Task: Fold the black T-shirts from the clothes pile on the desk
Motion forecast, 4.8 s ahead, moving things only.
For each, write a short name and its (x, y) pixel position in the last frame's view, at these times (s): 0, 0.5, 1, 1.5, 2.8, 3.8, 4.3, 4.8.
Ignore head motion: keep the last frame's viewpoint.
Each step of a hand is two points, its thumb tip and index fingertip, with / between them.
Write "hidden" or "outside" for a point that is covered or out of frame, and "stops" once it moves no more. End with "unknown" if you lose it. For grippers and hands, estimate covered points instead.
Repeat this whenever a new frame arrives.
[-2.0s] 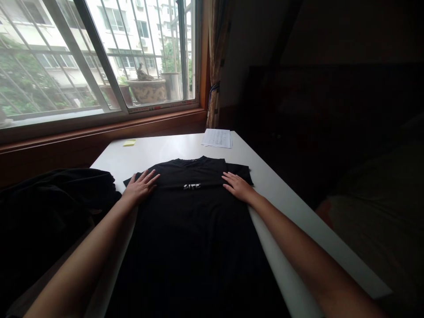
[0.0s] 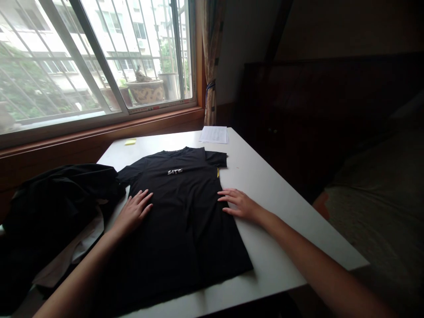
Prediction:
black T-shirt with white logo: (178, 207) (180, 194) (176, 197) (176, 201) (182, 208) (186, 202) stops
left hand: (151, 205)/(153, 194) (154, 197)/(156, 188) (153, 256)/(157, 243) (178, 266)/(175, 251) (186, 207)/(184, 209) (226, 175)/(224, 179) (228, 175)/(227, 178) (230, 185)/(228, 188)
right hand: (225, 210)/(218, 202) (222, 200)/(221, 197) (205, 256)/(200, 233) (210, 246)/(203, 245) (265, 246)/(256, 243) (269, 254)/(262, 253) (272, 255)/(264, 258) (258, 231)/(255, 231)

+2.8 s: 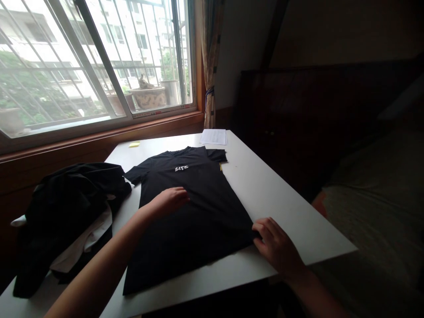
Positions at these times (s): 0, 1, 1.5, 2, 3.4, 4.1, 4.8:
black T-shirt with white logo: (184, 201) (188, 197) (188, 198) (187, 197) (191, 201) stops
left hand: (188, 200)/(187, 203) (225, 173)/(224, 177) (227, 173)/(226, 176) (229, 182)/(227, 185) (240, 190)/(242, 192) (196, 209)/(201, 200) (161, 258)/(163, 233)
right hand: (261, 233)/(252, 231) (264, 240)/(258, 238) (267, 242)/(260, 244) (255, 222)/(253, 222) (270, 232)/(268, 232) (258, 214)/(251, 215) (205, 173)/(202, 169)

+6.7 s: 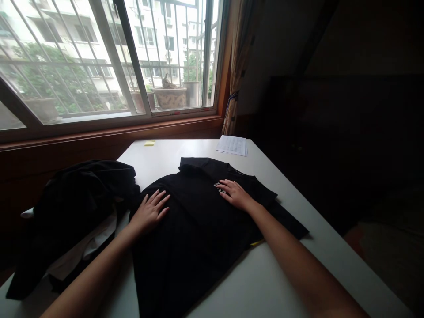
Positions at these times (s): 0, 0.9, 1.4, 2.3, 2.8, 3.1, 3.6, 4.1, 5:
black T-shirt with white logo: (202, 208) (211, 201) (212, 205) (207, 208) (206, 210) (205, 210) (204, 210) (203, 211) (202, 215)
left hand: (167, 209)/(170, 196) (182, 208)/(182, 206) (157, 252)/(157, 252) (140, 249)/(141, 254) (137, 261)/(141, 261) (134, 260)/(138, 262) (128, 262)/(134, 262) (126, 251)/(128, 249) (126, 252)/(125, 247)
right hand: (221, 194)/(217, 187) (262, 204)/(257, 198) (229, 251)/(226, 246) (227, 244)/(225, 247) (225, 258)/(223, 263) (201, 256)/(201, 253) (217, 256)/(216, 258) (239, 255)/(237, 255) (245, 257)/(244, 259)

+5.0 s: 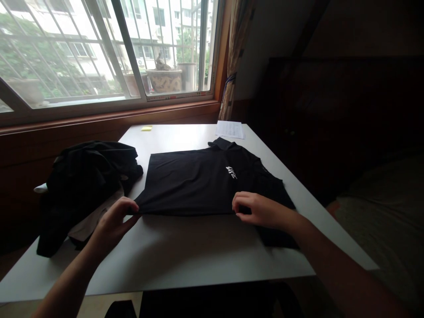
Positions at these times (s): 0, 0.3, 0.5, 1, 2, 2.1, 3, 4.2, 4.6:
black T-shirt with white logo: (203, 184) (203, 190) (201, 192) stops
left hand: (138, 214)/(137, 210) (135, 233)/(137, 236) (129, 239)/(133, 243) (129, 239)/(134, 243) (173, 242)/(176, 245) (177, 243)/(180, 246) (174, 239)/(180, 242) (156, 243)/(166, 245) (150, 239)/(159, 243)
right hand: (240, 215)/(238, 216) (236, 232)/(235, 235) (235, 234)/(234, 237) (208, 243)/(207, 236) (205, 239)/(205, 242) (205, 239)/(205, 242) (209, 237)/(205, 236) (214, 235)/(210, 240) (218, 247)/(217, 247)

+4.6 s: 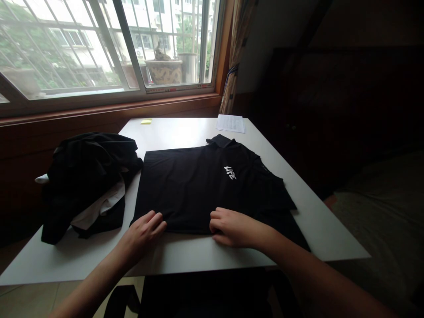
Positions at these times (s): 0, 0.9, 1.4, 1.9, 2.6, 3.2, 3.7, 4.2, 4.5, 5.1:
right hand: (217, 236)/(216, 236) (222, 232)/(213, 234) (226, 240)/(213, 237) (216, 231)/(219, 236) (214, 229)/(216, 233) (216, 237)/(220, 241) (223, 248)/(215, 247) (244, 236)/(233, 229) (251, 234)/(249, 233) (261, 235)/(257, 240)

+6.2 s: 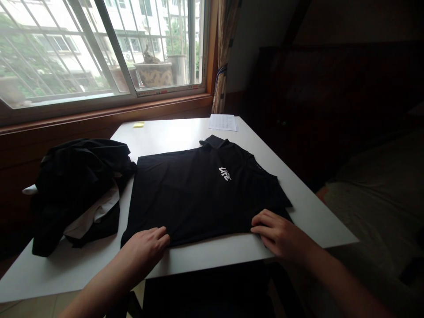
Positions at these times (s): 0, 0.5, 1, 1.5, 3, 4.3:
left hand: (163, 243)/(164, 248) (165, 240)/(168, 245) (166, 241)/(171, 245) (165, 235)/(166, 242) (169, 249)/(173, 247) (132, 224)/(135, 229)
right hand: (262, 232)/(252, 235) (234, 227)/(236, 232) (239, 227)/(239, 232) (242, 226)/(242, 230) (236, 231)/(233, 233) (250, 218)/(244, 222)

